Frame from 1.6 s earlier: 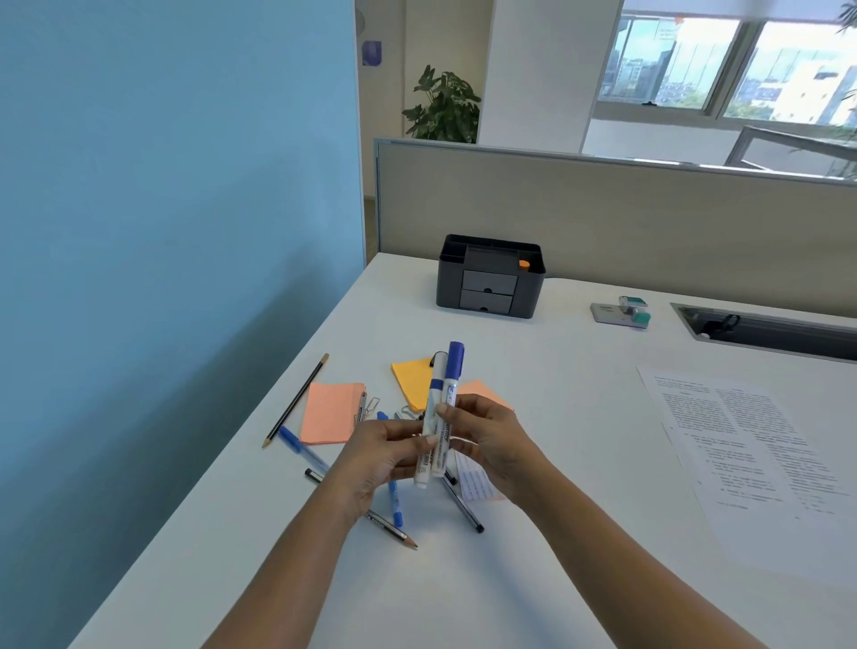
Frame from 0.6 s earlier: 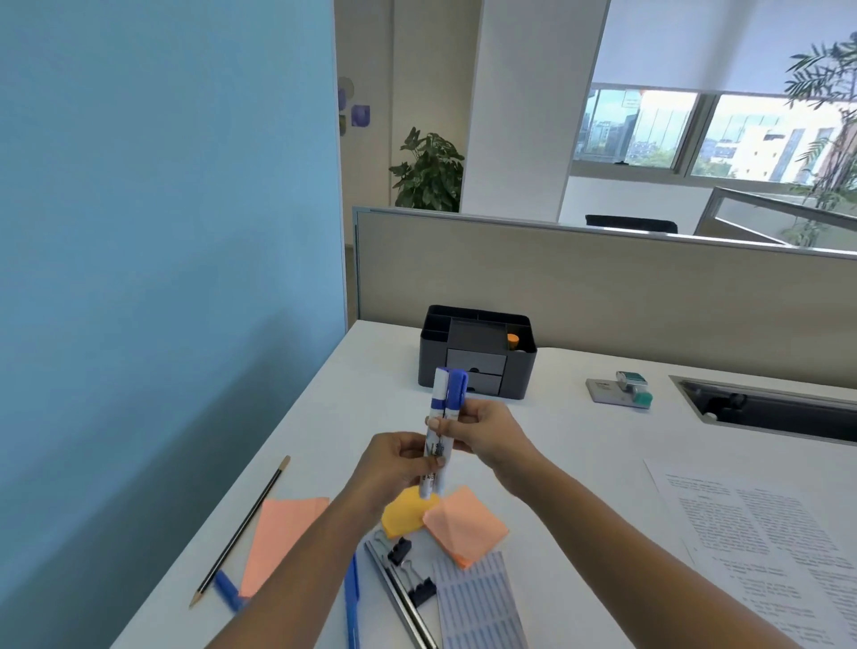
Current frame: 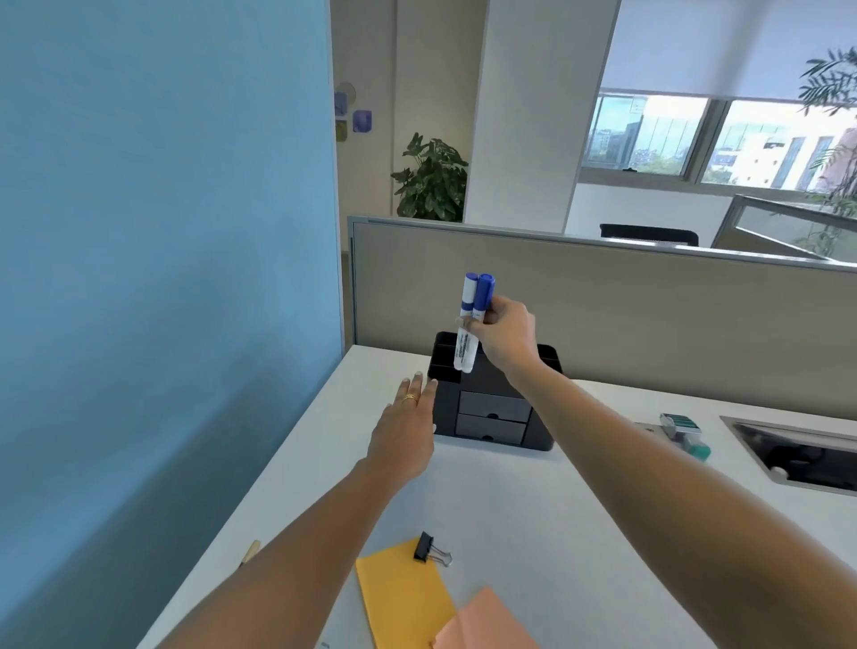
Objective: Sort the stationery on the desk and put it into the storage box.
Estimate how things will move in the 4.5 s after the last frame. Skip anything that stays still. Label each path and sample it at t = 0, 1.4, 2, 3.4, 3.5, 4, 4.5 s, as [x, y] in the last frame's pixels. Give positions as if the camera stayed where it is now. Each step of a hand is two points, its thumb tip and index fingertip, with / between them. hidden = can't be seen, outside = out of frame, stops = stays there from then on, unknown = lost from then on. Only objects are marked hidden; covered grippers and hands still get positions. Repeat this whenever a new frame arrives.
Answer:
pair of blue and white markers: [473, 321] [438, 344] stops
left hand: [429, 415]/[432, 371] [429, 423]/[424, 377] [405, 532]/[408, 503] outside outside outside outside
right hand: [462, 319]/[466, 310] [445, 383]/[460, 349] [439, 532]/[446, 494] outside outside outside outside

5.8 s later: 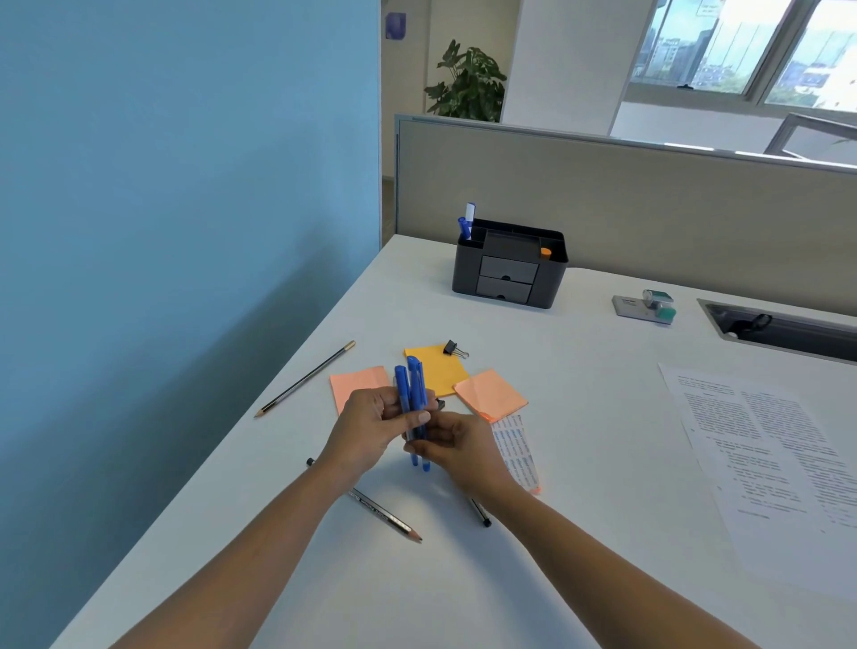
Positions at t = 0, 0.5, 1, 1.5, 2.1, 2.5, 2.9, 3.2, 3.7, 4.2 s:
blue ballpoint pen: [420, 411] [455, 333] [504, 238] [490, 201] [463, 231] stops
blue pen with translucent barrel: [407, 415] [445, 334] [494, 237] [481, 204] [459, 232] stops
long silver and black pencil: [474, 506] [474, 506] [474, 506] [474, 506] [474, 506] [474, 506] [474, 506] [474, 506] [474, 506] [448, 458]
left hand: [423, 416]/[436, 399] [460, 331]/[470, 316] [478, 252]/[468, 240] [470, 270]/[459, 235] [469, 272]/[461, 237] [474, 278]/[465, 244] [468, 311]/[452, 276] [434, 343]/[423, 310] [399, 378]/[398, 365] [384, 469]/[381, 465]
right hand: [409, 445]/[407, 426] [447, 355]/[441, 342] [490, 251]/[493, 243] [476, 217]/[479, 212] [466, 239]/[466, 226] [476, 248]/[479, 228] [478, 288]/[477, 271] [466, 344]/[461, 329] [477, 392]/[470, 386] [447, 463]/[453, 458]

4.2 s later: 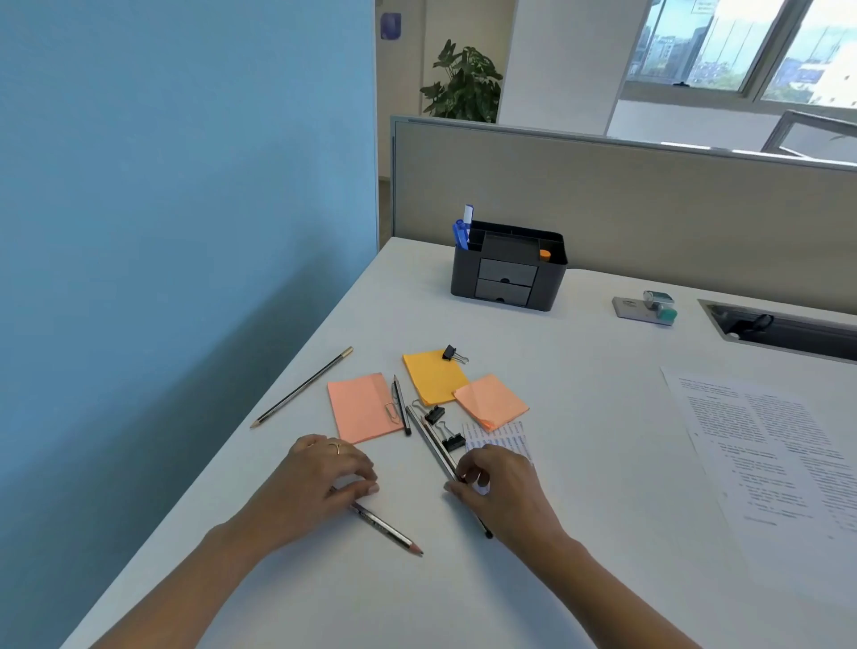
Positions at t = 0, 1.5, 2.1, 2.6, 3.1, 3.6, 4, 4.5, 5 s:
sharpened silver and black pencil: [364, 514] [411, 453] [406, 446] [413, 420] [483, 272] [497, 180] [488, 198] hidden hidden
long silver and black pencil: [447, 468] [420, 430] [413, 431] [421, 406] [491, 257] [501, 163] [487, 184] [457, 212] [457, 212]
left hand: [381, 483]/[379, 477] [409, 440]/[423, 427] [411, 451]/[423, 429] [421, 425]/[429, 407] [447, 289]/[449, 281] [471, 265]/[449, 236] [472, 265]/[453, 235] [468, 262]/[452, 235] [468, 272]/[452, 240]
right hand: [446, 474]/[452, 469] [410, 469]/[410, 452] [409, 473]/[401, 450] [419, 447]/[412, 425] [484, 296]/[485, 285] [498, 197]/[503, 188] [492, 218]/[495, 209] [490, 225]/[489, 222] [488, 230]/[490, 219]

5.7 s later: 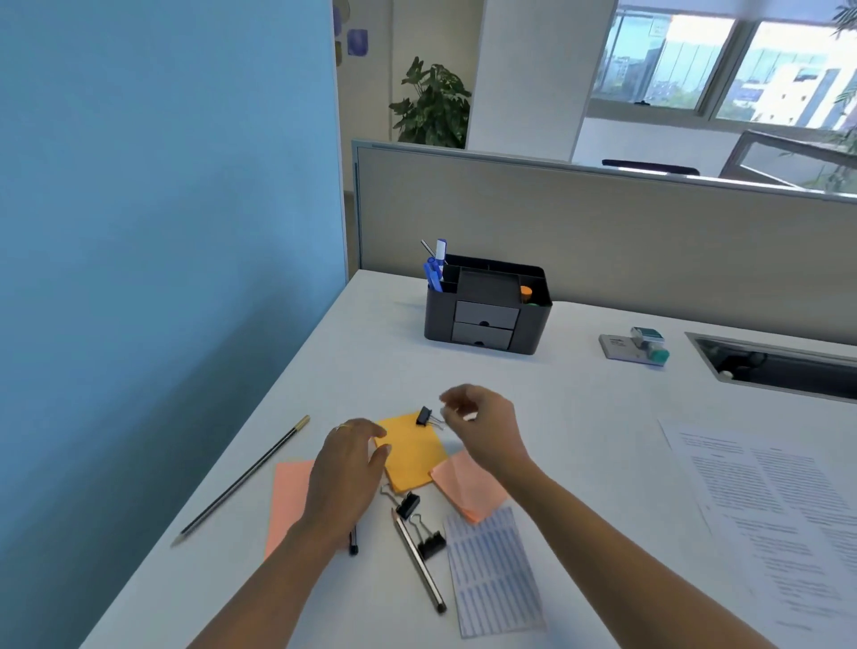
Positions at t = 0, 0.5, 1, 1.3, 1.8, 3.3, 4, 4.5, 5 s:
short silver and black pencil: [354, 538] [347, 539] [348, 549] [348, 556] [375, 551] [411, 476] [477, 249] [463, 241] hidden
short silver and black pencil: [419, 561] [411, 551] [396, 527] [413, 542] [399, 503] [416, 457] [483, 258] [468, 249] hidden
left hand: [385, 439]/[383, 427] [373, 497]/[350, 482] [357, 501]/[352, 483] [371, 497]/[352, 477] [388, 507]/[392, 488] [412, 466]/[403, 411] [461, 327]/[435, 278] [459, 319]/[440, 273] [460, 318]/[439, 274]
right hand: [448, 406]/[440, 400] [402, 548]/[407, 520] [405, 539]/[403, 515] [396, 526]/[396, 509] [395, 503]/[391, 490] [406, 454]/[405, 438] [476, 252]/[479, 245] [466, 254]/[468, 247] [460, 259]/[462, 269]

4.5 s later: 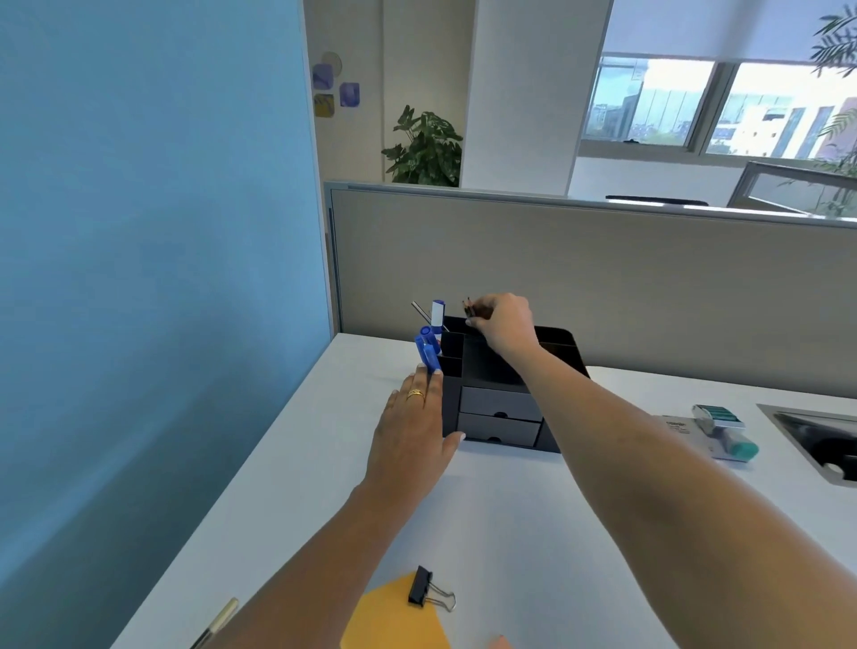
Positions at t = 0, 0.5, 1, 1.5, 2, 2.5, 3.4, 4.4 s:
black pencil with gold end: [212, 629] [212, 629] [212, 629] [212, 629] [212, 629] outside [478, 332] [450, 316]
left hand: [467, 416]/[438, 351] [467, 414]/[437, 352] [459, 420]/[435, 357] [427, 513]/[396, 444] [212, 634]/[193, 573] outside [418, 464]/[374, 427] [507, 422]/[452, 358]
right hand: [470, 318]/[472, 308] [462, 325]/[466, 336] [467, 343]/[474, 341] [458, 407]/[453, 385] [269, 636]/[240, 622] outside [498, 361]/[496, 366] [470, 329]/[474, 333]

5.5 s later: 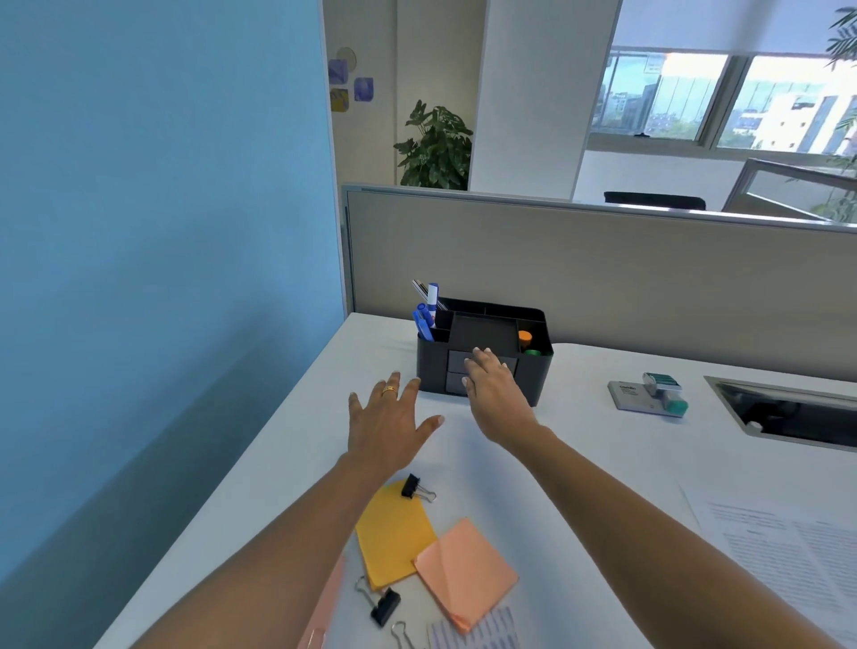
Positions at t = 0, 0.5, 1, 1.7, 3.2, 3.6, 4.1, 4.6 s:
peach sticky note pad: [466, 573] [466, 573] [466, 573] [463, 620] hidden hidden hidden hidden
yellow sticky note pad: [395, 534] [395, 534] [395, 534] [395, 534] [395, 534] [432, 562] [440, 550] [383, 536]
note pad with printed white backing: [475, 633] [475, 633] [475, 633] [475, 633] [475, 633] outside outside [505, 582]
left hand: [439, 410]/[414, 370] [409, 543]/[383, 480] outside/[363, 620] outside [379, 633]/outside [450, 628]/[429, 558] [406, 577]/[401, 600] [319, 573]/[318, 590]
right hand: [465, 375]/[466, 355] [456, 520]/[451, 501] [467, 648]/[494, 579] [487, 614]/[484, 617] outside outside outside/[516, 641] [518, 638]/[509, 616]

